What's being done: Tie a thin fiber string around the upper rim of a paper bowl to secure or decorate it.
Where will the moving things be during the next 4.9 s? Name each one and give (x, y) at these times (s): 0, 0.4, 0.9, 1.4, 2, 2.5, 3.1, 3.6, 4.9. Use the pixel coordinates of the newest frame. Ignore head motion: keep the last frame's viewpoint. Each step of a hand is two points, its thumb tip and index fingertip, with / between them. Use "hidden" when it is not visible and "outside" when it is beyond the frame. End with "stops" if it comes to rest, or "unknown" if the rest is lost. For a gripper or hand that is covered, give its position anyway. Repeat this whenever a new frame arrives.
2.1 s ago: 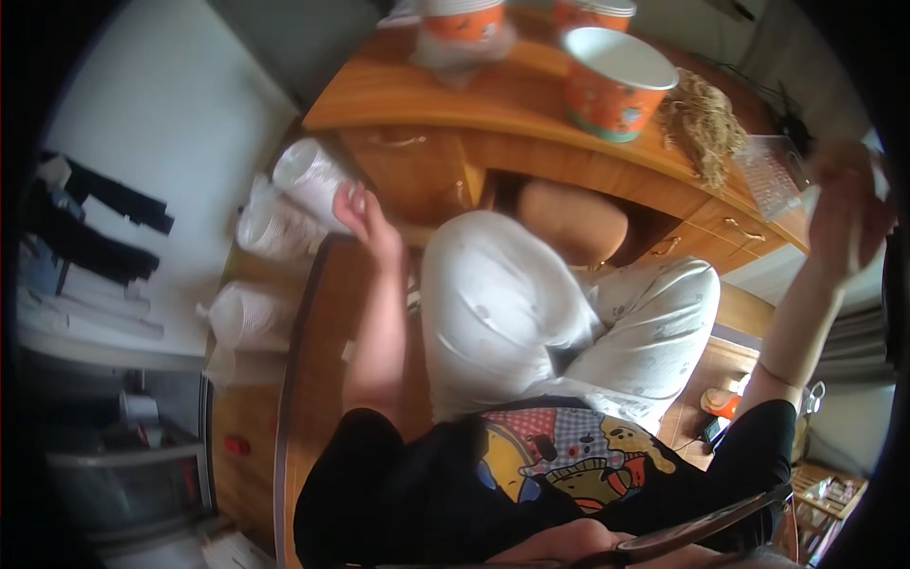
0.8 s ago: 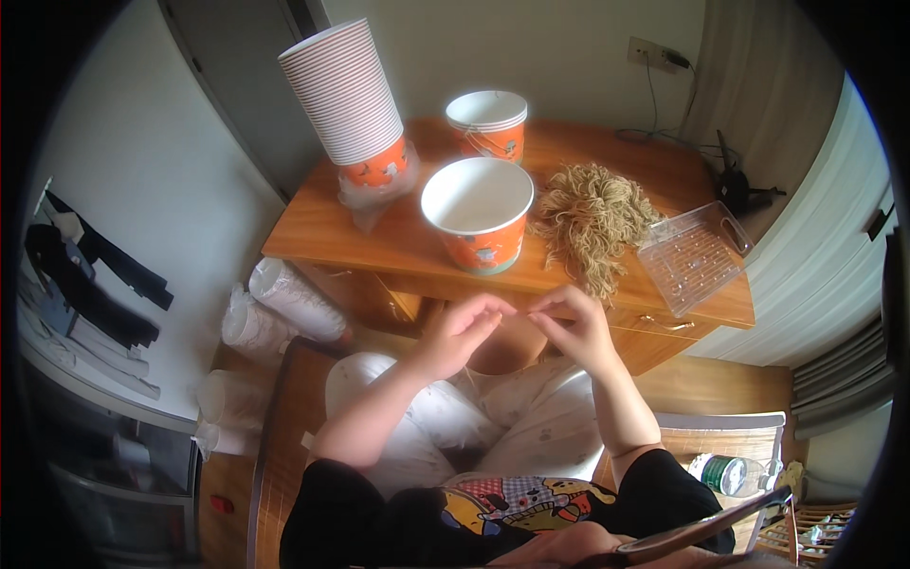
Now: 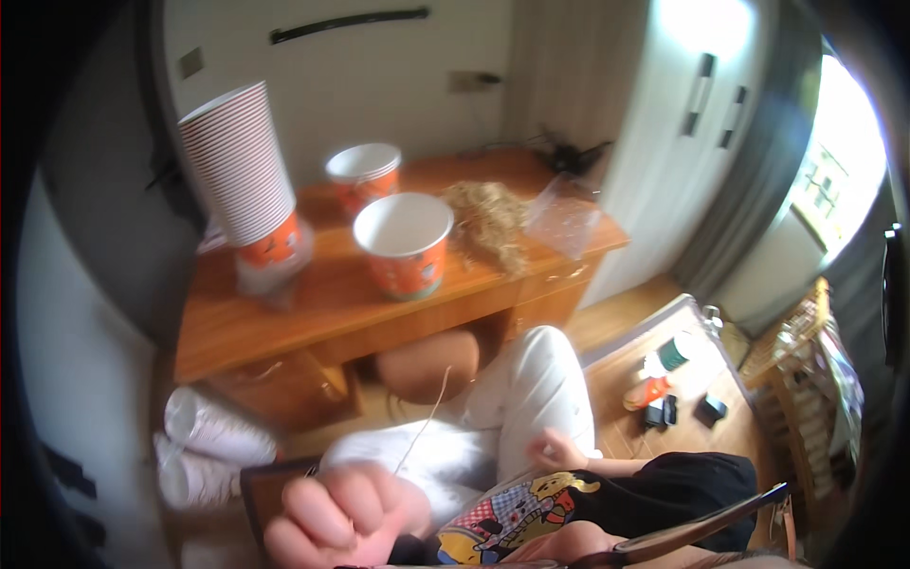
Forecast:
thin fiber string: (424, 424) hidden hidden hidden hidden hidden (391, 338) (405, 353) (430, 318)
left hand: outside/(342, 563) outside outside (403, 554)/(413, 535) (427, 441)/(422, 446) (399, 400)/(404, 407) (367, 304)/(366, 294) (350, 313)/(354, 309) (432, 304)/(432, 312)
right hand: (528, 452)/(530, 448) (595, 504)/(599, 500) outside (575, 442)/(577, 433) (592, 411)/(591, 400) (576, 367)/(578, 366) (420, 315)/(413, 288) (403, 363)/(407, 340) (447, 309)/(455, 292)

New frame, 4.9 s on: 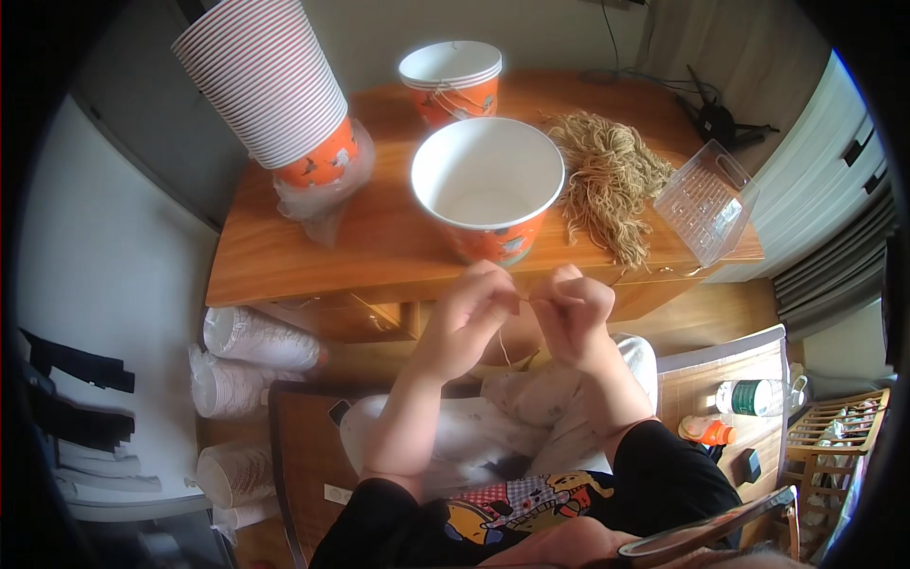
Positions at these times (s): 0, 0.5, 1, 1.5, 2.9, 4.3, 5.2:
thin fiber string: (509, 310) (528, 296) (533, 293) (522, 273) (494, 235) (501, 270) (501, 267)
left hand: (517, 296)/(514, 302) (518, 292)/(518, 312) (522, 294)/(524, 310) (505, 277)/(505, 288) (496, 241)/(495, 242) (491, 256)/(500, 251) (493, 260)/(501, 254)
right hand: (537, 298)/(555, 287) (546, 296)/(574, 260) (539, 293)/(568, 264) (546, 283)/(562, 253) (510, 234)/(485, 212) (509, 290)/(519, 274) (513, 284)/(531, 267)

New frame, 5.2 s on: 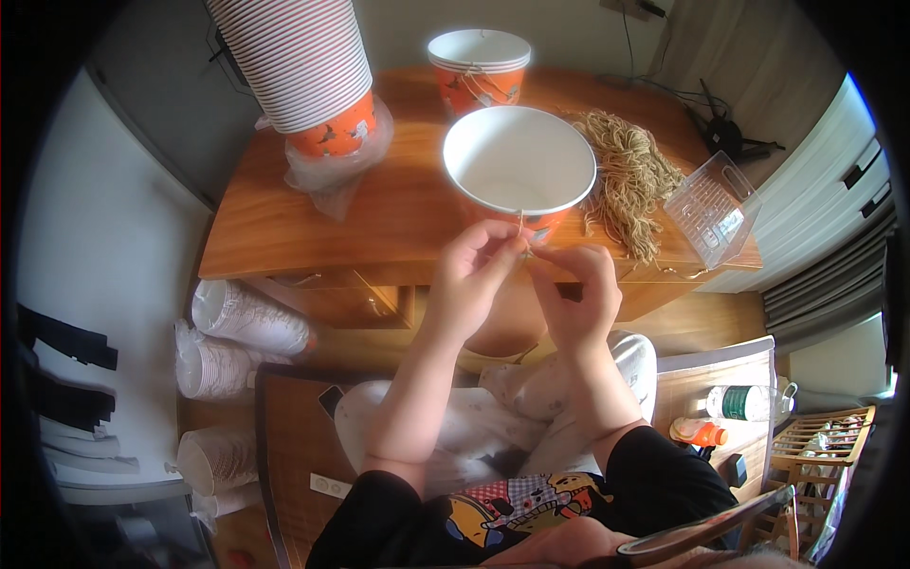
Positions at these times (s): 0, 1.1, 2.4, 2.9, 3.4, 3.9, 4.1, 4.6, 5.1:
thin fiber string: (525, 250) (517, 238) (505, 226) (498, 224) (501, 234) stops
left hand: (519, 242)/(526, 237) (506, 244)/(511, 234) (493, 237)/(485, 227) (489, 240)/(482, 230) (494, 255)/(488, 245) (489, 252)/(490, 230) (490, 254)/(491, 236) stops
right hand: (533, 269)/(555, 251) (525, 251)/(546, 240) (528, 238)/(538, 223) (520, 236)/(525, 217) (520, 239)/(523, 218) (523, 239)/(514, 235) (522, 242)/(514, 232) (524, 241)/(520, 226) (519, 244)/(535, 217)

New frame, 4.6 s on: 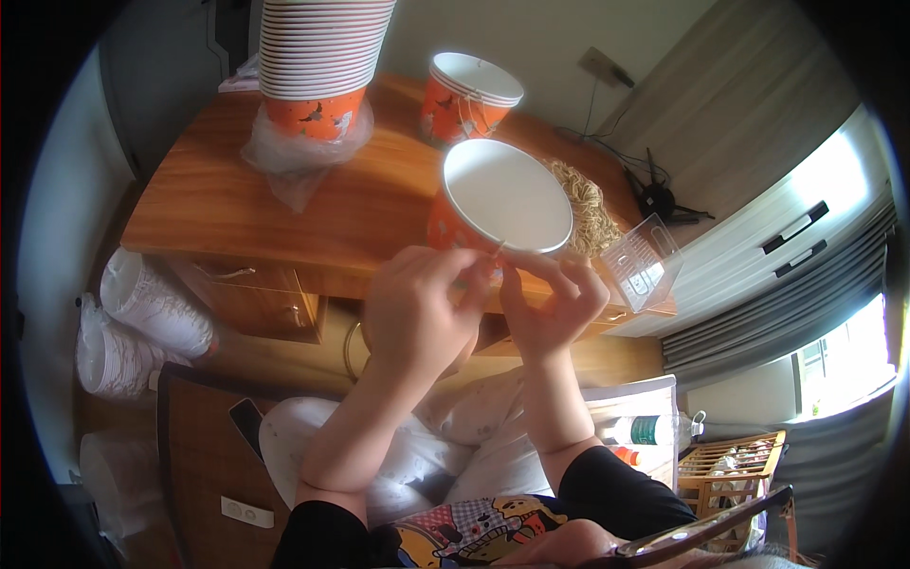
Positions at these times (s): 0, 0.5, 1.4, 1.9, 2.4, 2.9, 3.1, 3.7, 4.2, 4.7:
thin fiber string: (496, 255) (490, 255) (502, 255) (500, 256) (504, 257) (504, 259) (504, 260) (507, 259) (520, 268) (514, 265)
left hand: (471, 271)/(474, 262) (473, 272)/(475, 260) (483, 272)/(484, 265) (488, 273)/(486, 264) (487, 275)/(489, 267) (488, 275)/(490, 266) (488, 276)/(491, 266) (491, 281)/(493, 275) (501, 278)/(500, 270) (502, 270)/(504, 262)
right hand: (506, 268)/(514, 253) (496, 269)/(530, 247) (507, 268)/(533, 252) (508, 269)/(555, 255) (508, 269)/(557, 259) (512, 269)/(557, 263) (513, 270)/(556, 264) (512, 270)/(556, 261) (539, 271)/(546, 272) (519, 270)/(523, 275)

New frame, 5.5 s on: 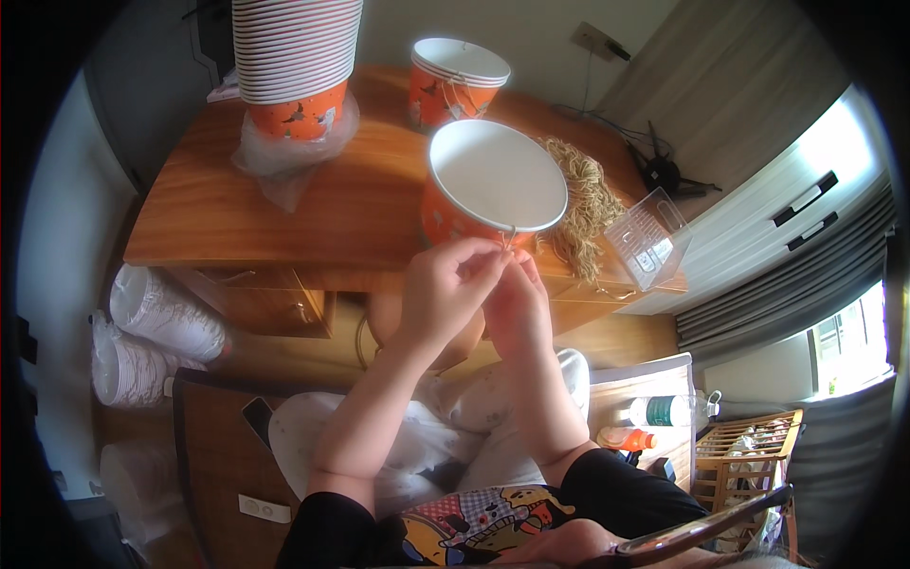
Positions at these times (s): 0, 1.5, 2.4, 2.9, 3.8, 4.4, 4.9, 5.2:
thin fiber string: (509, 248) (510, 246) (508, 257) (509, 259) (510, 258) (507, 260) (506, 267) (508, 273)
left hand: (499, 255)/(496, 252) (501, 260)/(504, 267) (503, 271)/(511, 276) (497, 271)/(505, 279) (504, 257)/(510, 266) (502, 253)/(503, 262) (499, 257)/(507, 260) (498, 270)/(506, 275)
right hand: (506, 252)/(512, 255) (513, 245)/(535, 258) (510, 244)/(545, 253) (516, 246)/(544, 257) (521, 276)/(557, 286) (516, 276)/(551, 278) (504, 292)/(534, 291) (510, 299)/(545, 300)

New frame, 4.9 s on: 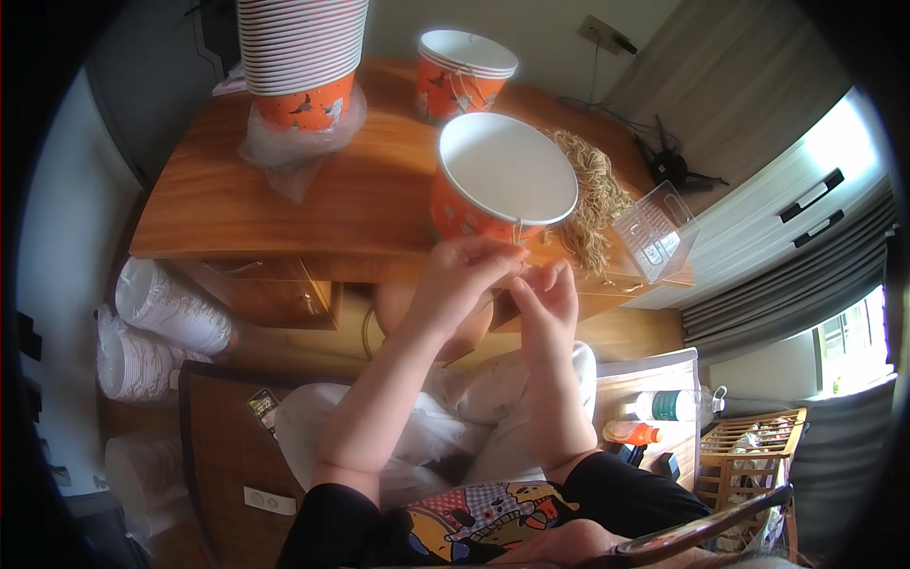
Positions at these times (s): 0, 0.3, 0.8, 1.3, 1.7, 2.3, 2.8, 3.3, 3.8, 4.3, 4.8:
orange paper bowl: (505, 179) (505, 179) (505, 179) (508, 186) (515, 191) (520, 195) (526, 195) (521, 202) (524, 204) (567, 254) (568, 291)
thin fiber string: (518, 256) (520, 263) (520, 266) (511, 285) (499, 295) (495, 296) (499, 294) (505, 304) (479, 350) hidden hidden
left hand: (511, 246)/(519, 250) (510, 260)/(518, 265) (520, 270)/(524, 271) (513, 258)/(523, 264) (509, 248)/(521, 252) (498, 245)/(511, 253) (498, 245)/(512, 253) (497, 247)/(479, 219) (519, 272)/(512, 254) (529, 334)/(530, 325) (553, 390)/(546, 393)
right hand: (515, 282)/(545, 281) (522, 289)/(556, 291) (521, 293)/(554, 292) (503, 313)/(542, 312) (490, 333)/(520, 334) (494, 336)/(525, 340) (495, 338)/(522, 343) (490, 340)/(511, 340) (485, 354)/(497, 347) (629, 274)/(648, 248) (621, 235)/(619, 225)

